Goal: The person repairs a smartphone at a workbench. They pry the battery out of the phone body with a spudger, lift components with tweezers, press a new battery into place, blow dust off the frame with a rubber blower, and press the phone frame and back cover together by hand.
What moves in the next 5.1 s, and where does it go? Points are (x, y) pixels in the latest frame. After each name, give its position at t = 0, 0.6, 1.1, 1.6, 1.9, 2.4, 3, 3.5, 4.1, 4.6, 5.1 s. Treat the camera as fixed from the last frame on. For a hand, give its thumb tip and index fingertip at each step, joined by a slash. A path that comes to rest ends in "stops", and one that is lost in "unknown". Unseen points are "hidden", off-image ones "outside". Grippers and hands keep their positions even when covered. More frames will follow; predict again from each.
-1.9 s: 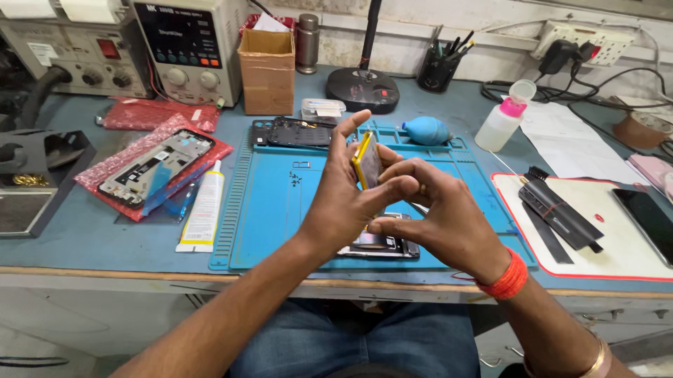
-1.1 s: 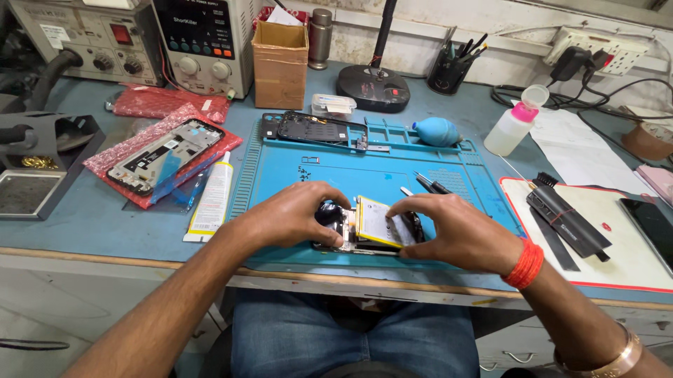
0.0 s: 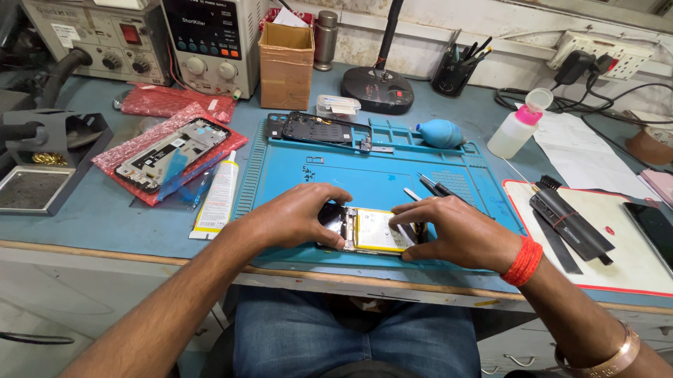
yellow-edged phone battery: (380, 230) (379, 230) (377, 231) (374, 230) (375, 231) (374, 233) (378, 232) (375, 235) (366, 237) (390, 234) (390, 234)
left hand: (340, 249)/(344, 196) (341, 249)/(344, 199) (341, 248)/(344, 201) (341, 248)/(345, 202) (340, 249)/(344, 203) (340, 248)/(348, 200) (345, 219)/(350, 193) (339, 217)/(349, 192) (334, 199)/(342, 182) (314, 195)/(337, 174) (361, 232)/(352, 183)
right hand: (406, 260)/(388, 221) (405, 259)/(385, 228) (401, 261)/(379, 230) (386, 255)/(369, 233) (389, 252)/(368, 235) (390, 248)/(363, 231) (387, 231)/(365, 220) (385, 222)/(349, 216) (369, 225)/(347, 222) (390, 216)/(359, 208) (401, 233)/(393, 199)

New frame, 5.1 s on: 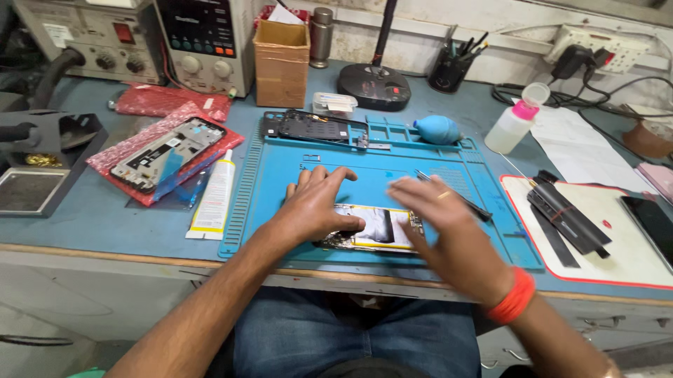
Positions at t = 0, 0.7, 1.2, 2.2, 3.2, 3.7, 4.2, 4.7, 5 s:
black phone mid-frame: (322, 129) (322, 129) (322, 129) (322, 129) (327, 124) (392, 160) (359, 163) (358, 147) (373, 168)
left hand: (360, 229)/(350, 181) (377, 239)/(381, 207) (383, 251)/(390, 192) (363, 195)/(360, 148) (298, 134)/(296, 129) (348, 178)/(348, 168) (371, 187)/(371, 130) (322, 147)/(375, 133) (341, 160)/(388, 155)
right hand: (399, 230)/(391, 195) (412, 250)/(423, 198) (384, 279)/(396, 214) (394, 258)/(389, 203) (387, 247)/(386, 200) (439, 187)/(445, 159) (385, 226)/(369, 228) (530, 169)/(535, 161) (539, 194)/(548, 191)

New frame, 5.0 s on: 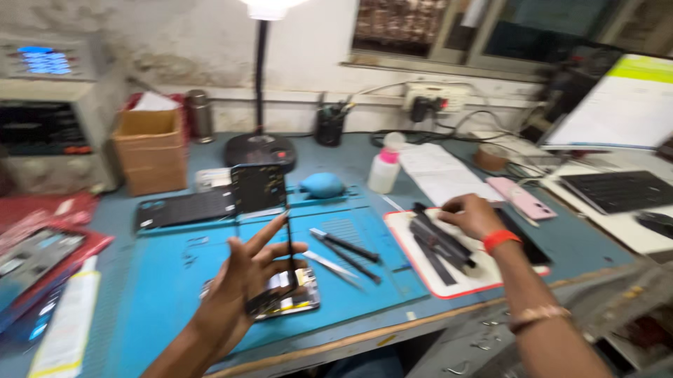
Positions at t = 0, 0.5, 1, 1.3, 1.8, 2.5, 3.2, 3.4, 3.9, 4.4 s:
black phone mid-frame: (265, 239) (247, 231) (249, 206) (262, 203) (294, 228) (254, 224) (268, 226) (309, 234) (257, 213) (241, 209)
black cleaning brush: (429, 218) (433, 202) (336, 233) (291, 278) (313, 262) (331, 258) (316, 262) (314, 269) (288, 273) (277, 305)
left hand: (229, 239)/(285, 218) (208, 234)/(269, 211) (216, 234)/(270, 192) (236, 266)/(276, 193) (292, 308)/(291, 201) (254, 273)/(286, 202) (270, 272)/(295, 207) (324, 301)/(316, 220) (249, 268)/(279, 197) (241, 271)/(256, 188)
right hand: (431, 216)/(437, 211) (421, 208)/(427, 204) (348, 226)/(336, 203) (306, 267)/(305, 254) (302, 266)/(307, 258) (315, 254)/(319, 259) (306, 270)/(321, 267) (311, 274)/(309, 269) (307, 258)/(312, 256) (296, 287)/(297, 284)

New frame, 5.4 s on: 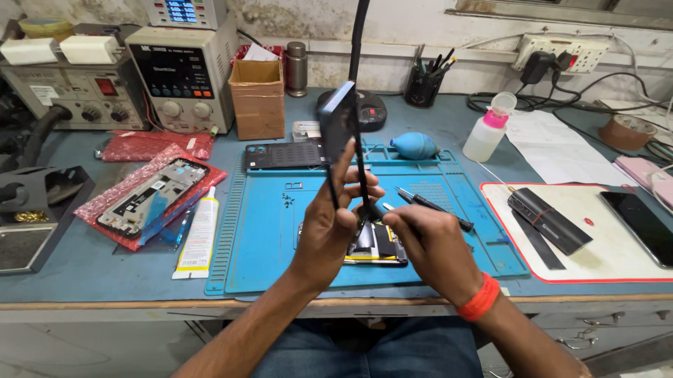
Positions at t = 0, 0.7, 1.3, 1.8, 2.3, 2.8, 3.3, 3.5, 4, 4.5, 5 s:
black phone mid-frame: (347, 163) (349, 167) (351, 188) (361, 198) (394, 227) (406, 246) (388, 224) (406, 244) (389, 194) (354, 171) (371, 206)
black cleaning brush: (391, 220) (380, 248) (437, 211) (450, 206) (431, 189) (423, 189) (430, 190) hidden (465, 176) (462, 209) (461, 216)
left hand: (346, 221)/(352, 144) (348, 217)/(356, 147) (311, 170)/(345, 150) (315, 165)/(355, 151) (378, 207)/(398, 184) (409, 230)/(424, 213) (387, 203)/(411, 197) (408, 224)/(431, 210) (389, 236)/(392, 168) (375, 200)/(362, 142) (350, 177)/(378, 168)
right hand: (387, 230)/(388, 232) (379, 242)/(386, 246) (443, 191)/(420, 210) (454, 176)/(429, 191) (434, 185)/(436, 177) (432, 185)/(435, 183) (433, 185)/(437, 185) (435, 184)/(438, 181) (467, 174)/(470, 163) (466, 202)/(458, 185) (416, 163)/(416, 116)

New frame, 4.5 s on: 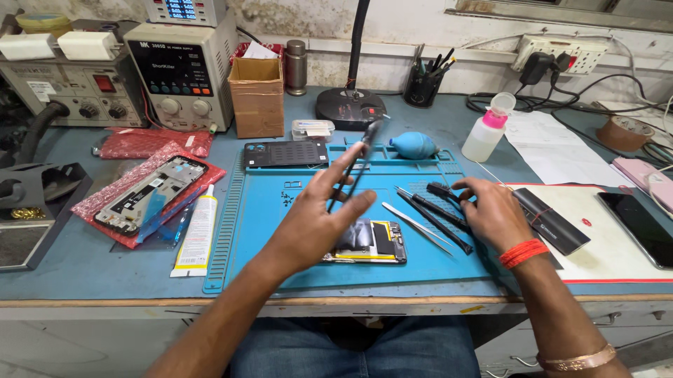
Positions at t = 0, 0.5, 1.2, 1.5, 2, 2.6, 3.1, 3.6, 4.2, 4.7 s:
black phone mid-frame: (353, 170) (370, 205) (359, 224) (363, 233) (354, 242) (363, 244) (365, 245) (364, 242) (368, 247) (323, 190)
black cleaning brush: (463, 208) (468, 221) stops
blue rubber air blower: (414, 145) (414, 145) (431, 116) (447, 160) (436, 172) (439, 183) (442, 176) (434, 182) (442, 176) (403, 210)
left hand: (375, 199)/(362, 141) (349, 176)/(378, 167) (333, 181)/(373, 187) (340, 192)/(358, 180) (339, 200)/(354, 167) (350, 203)/(364, 172) (357, 206)/(366, 170) (354, 202)/(367, 170) (359, 207)/(369, 171) (311, 194)/(310, 130)
right hand: (465, 201)/(457, 185) (415, 163)/(416, 116) (414, 131)/(435, 102) (432, 181)/(440, 140) (410, 199)/(429, 146) (416, 189)/(430, 169) (420, 189)/(431, 164) (413, 200)/(425, 168) (421, 189)/(436, 162) (388, 242)/(393, 181)

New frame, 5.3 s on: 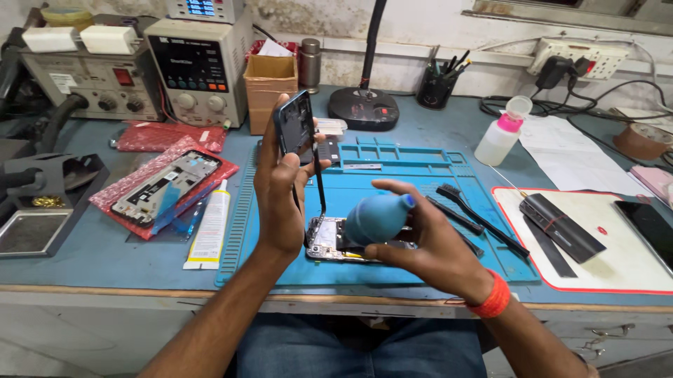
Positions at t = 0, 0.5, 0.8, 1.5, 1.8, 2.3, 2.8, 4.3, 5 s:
black phone mid-frame: (303, 168) (295, 161) (296, 160) (288, 158) (292, 164) (297, 171) (357, 201) (367, 216) (363, 238)
blue rubber air blower: (377, 218) (355, 222) (351, 221) (355, 205) (419, 134) (423, 146) stops
left hand: (289, 157)/(282, 100) (285, 146)/(275, 93) (285, 146)/(275, 93) (275, 144)/(267, 91) (263, 142)/(260, 95) (262, 146)/(260, 97) (323, 164)/(317, 122) (323, 170)/(329, 156) (317, 272)/(358, 216)
right hand: (369, 255)/(373, 189) (352, 244)/(353, 206) (346, 242)/(346, 204) (351, 229)/(351, 183) (414, 151)/(423, 113) (423, 142)/(416, 115) (419, 203)/(389, 230) (402, 258)/(402, 218) (391, 273)/(382, 235)

